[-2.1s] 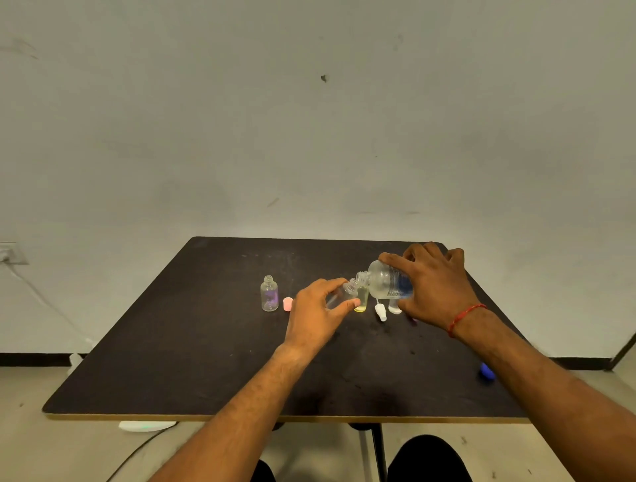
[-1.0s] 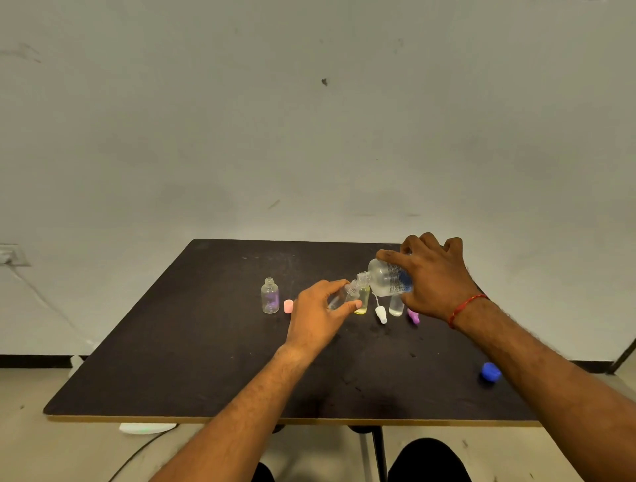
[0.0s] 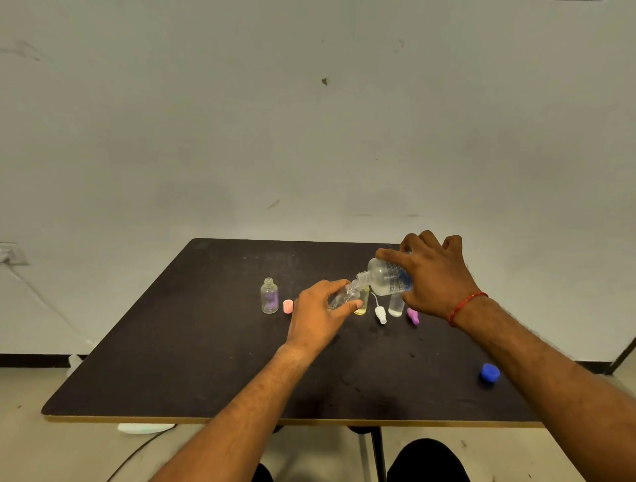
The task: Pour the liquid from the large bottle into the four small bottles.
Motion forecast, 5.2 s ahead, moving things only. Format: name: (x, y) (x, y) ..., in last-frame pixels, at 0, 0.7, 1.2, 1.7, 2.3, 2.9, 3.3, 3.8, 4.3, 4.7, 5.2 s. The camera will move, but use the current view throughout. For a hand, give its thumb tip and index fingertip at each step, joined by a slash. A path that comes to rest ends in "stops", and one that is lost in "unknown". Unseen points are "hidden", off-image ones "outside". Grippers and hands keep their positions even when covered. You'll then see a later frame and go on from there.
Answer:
large clear bottle with blue label: (390, 277) (390, 278) (394, 286) (391, 313) (385, 314) (368, 310) (353, 310) (352, 312) (346, 299) (335, 281) (333, 276)
small clear bottle: (344, 296) (345, 296) (342, 296) (304, 290) (308, 294) stops
small bottle with purple label: (269, 296) (269, 296) (269, 296) (269, 296) (269, 296) (269, 296) (269, 296) (271, 295) (272, 284) (281, 288) (280, 292)
left hand: (359, 301)/(349, 280) (360, 302)/(351, 282) (353, 299)/(345, 278) (310, 288)/(303, 279) (312, 292)/(309, 287) (304, 289)/(294, 278) (268, 293)/(265, 294) (279, 301)/(268, 289) (284, 292)/(270, 277) (293, 298)/(284, 276) (294, 299)/(284, 276)
right hand: (404, 295)/(382, 253) (403, 297)/(382, 254) (387, 303)/(393, 264) (372, 323)/(393, 288) (367, 323)/(390, 284) (351, 320)/(372, 284) (336, 320)/(358, 282) (335, 320)/(359, 281) (333, 312)/(346, 273) (329, 300)/(333, 257) (332, 294)/(326, 249)

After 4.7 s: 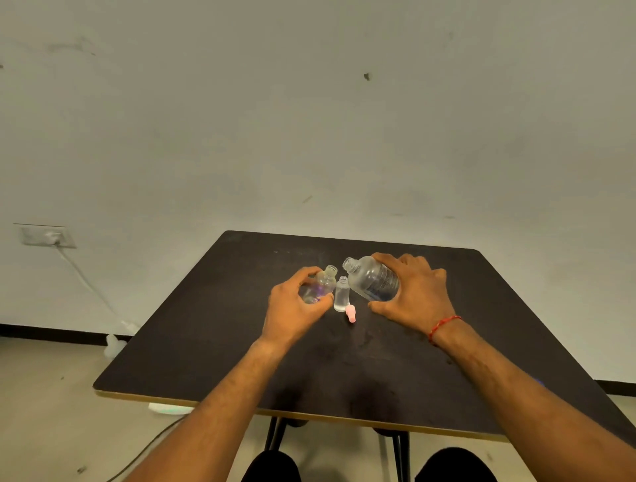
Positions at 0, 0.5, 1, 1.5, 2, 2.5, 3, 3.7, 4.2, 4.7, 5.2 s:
large clear bottle with blue label: (376, 281) (373, 276) (373, 271) (371, 266) (370, 262) (370, 262) (370, 260) (366, 258) (364, 262) (376, 300) (388, 313)
small bottle with purple label: (320, 285) (319, 289) (318, 290) (318, 289) (318, 288) (317, 287) (317, 288) (317, 288) (317, 289) (304, 290) (296, 292)
left hand: (332, 296)/(323, 273) (332, 297)/(323, 274) (332, 298)/(322, 275) (332, 297)/(322, 273) (331, 297)/(322, 273) (330, 297)/(321, 272) (332, 296)/(321, 273) (331, 296)/(321, 273) (330, 297)/(321, 276) (314, 296)/(304, 277) (305, 296)/(296, 283)
right hand: (368, 300)/(373, 256) (372, 295)/(367, 248) (377, 287)/(362, 243) (381, 282)/(359, 242) (382, 277)/(357, 239) (383, 275)/(356, 239) (384, 275)/(356, 239) (383, 273)/(352, 236) (379, 276)/(354, 238) (358, 309)/(379, 282) (369, 319)/(394, 291)

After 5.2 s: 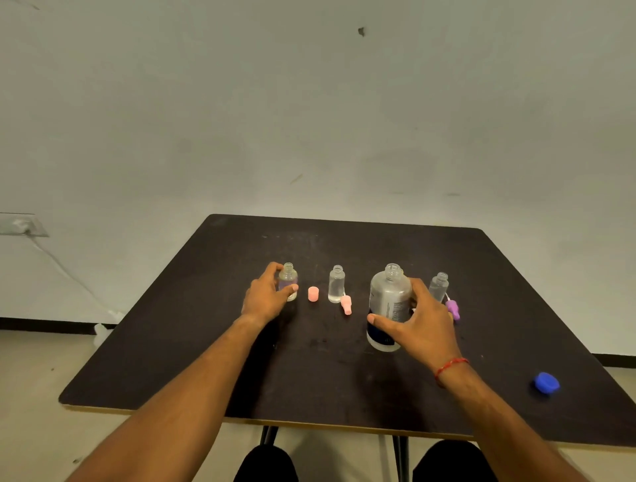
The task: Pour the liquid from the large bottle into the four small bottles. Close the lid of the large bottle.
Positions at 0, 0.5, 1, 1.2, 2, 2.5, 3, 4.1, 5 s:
large clear bottle with blue label: (389, 308) (410, 307) (452, 319) (477, 333) (511, 341) (510, 342) stops
blue screw cap: (547, 383) (547, 383) (547, 383) (547, 383) (557, 358) (533, 305) stops
left hand: (297, 286)/(287, 272) (290, 284)/(269, 264) (464, 336)/(445, 291) (500, 351)/(476, 305) (528, 362)/(505, 311) (530, 364)/(508, 315) stops
right hand: (368, 317)/(395, 282) (388, 313)/(417, 283) (431, 333)/(456, 294) (463, 351)/(483, 304) (541, 361)/(556, 352) (524, 311)/(534, 295) (506, 307)/(528, 293) (513, 309)/(535, 283) (510, 305)/(533, 299)

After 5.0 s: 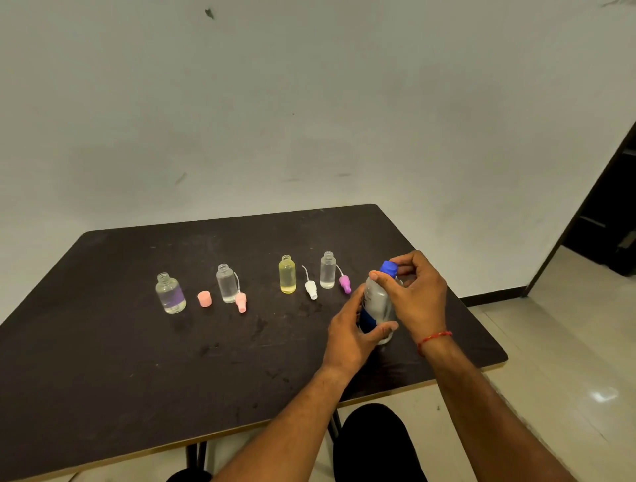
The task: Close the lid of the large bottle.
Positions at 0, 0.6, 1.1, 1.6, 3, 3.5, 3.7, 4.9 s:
large clear bottle with blue label: (377, 306) (376, 306) (375, 305) (375, 306) (376, 305) (378, 305) (378, 304) (388, 300)
left hand: (397, 322)/(376, 280) (396, 323)/(374, 281) (397, 322)/(375, 281) (396, 322)/(375, 280) (403, 323)/(376, 281) (396, 325)/(377, 283) (399, 323)/(376, 280) (414, 320)/(387, 277)
right hand: (373, 271)/(390, 262) (374, 273)/(388, 255) (377, 271)/(389, 255) (373, 275)/(393, 254) (379, 274)/(383, 258) (385, 276)/(387, 254) (374, 274)/(390, 262) (381, 268)/(400, 261)

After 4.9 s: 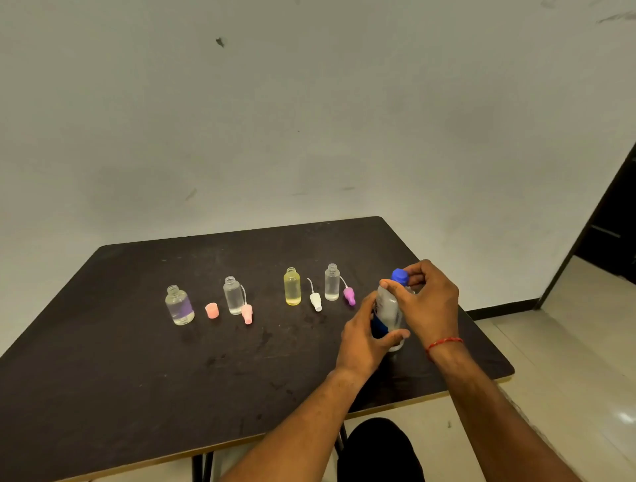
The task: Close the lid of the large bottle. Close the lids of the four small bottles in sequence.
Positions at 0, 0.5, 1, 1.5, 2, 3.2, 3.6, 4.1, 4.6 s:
large clear bottle with blue label: (389, 312) (407, 300) stops
blue screw cap: (399, 276) (416, 267) stops
purple spray cap with tube: (349, 295) (349, 295) (349, 295) (348, 290) (359, 253) (343, 262) stops
left hand: (416, 332)/(389, 289) (425, 326)/(395, 285) (330, 294)/(323, 283) (345, 282)/(328, 271) (344, 282)/(338, 276) (345, 281)/(345, 278) (345, 279)/(345, 277) (343, 283)/(345, 276) (344, 288)/(344, 276)
right hand: (382, 280)/(401, 274) (406, 270)/(440, 253) (346, 300)/(350, 289) (351, 290)/(349, 295) (357, 254)/(360, 249) (331, 268)/(343, 260) (329, 267)/(345, 248) (332, 270)/(348, 250) (336, 274)/(341, 252)

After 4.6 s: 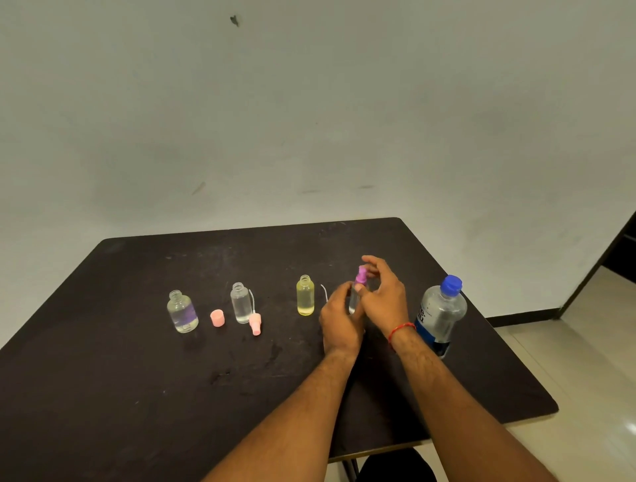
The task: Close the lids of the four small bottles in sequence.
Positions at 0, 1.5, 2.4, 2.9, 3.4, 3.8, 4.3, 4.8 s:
small clear bottle: (355, 297) (353, 295) (329, 291) stops
white spray cap with tube: (324, 292) (324, 292) (330, 300) (329, 274) (301, 277) (295, 275) stops
left hand: (363, 300)/(364, 287) (343, 300)/(334, 292) (314, 298)/(307, 290) (319, 299)/(309, 286) stops
right hand: (355, 284)/(362, 260) (349, 281)/(363, 262) (334, 301)/(338, 296) (340, 274)/(343, 259) (319, 280)/(312, 269) (303, 281)/(317, 263) (296, 280)/(316, 255) (303, 282)/(315, 253)

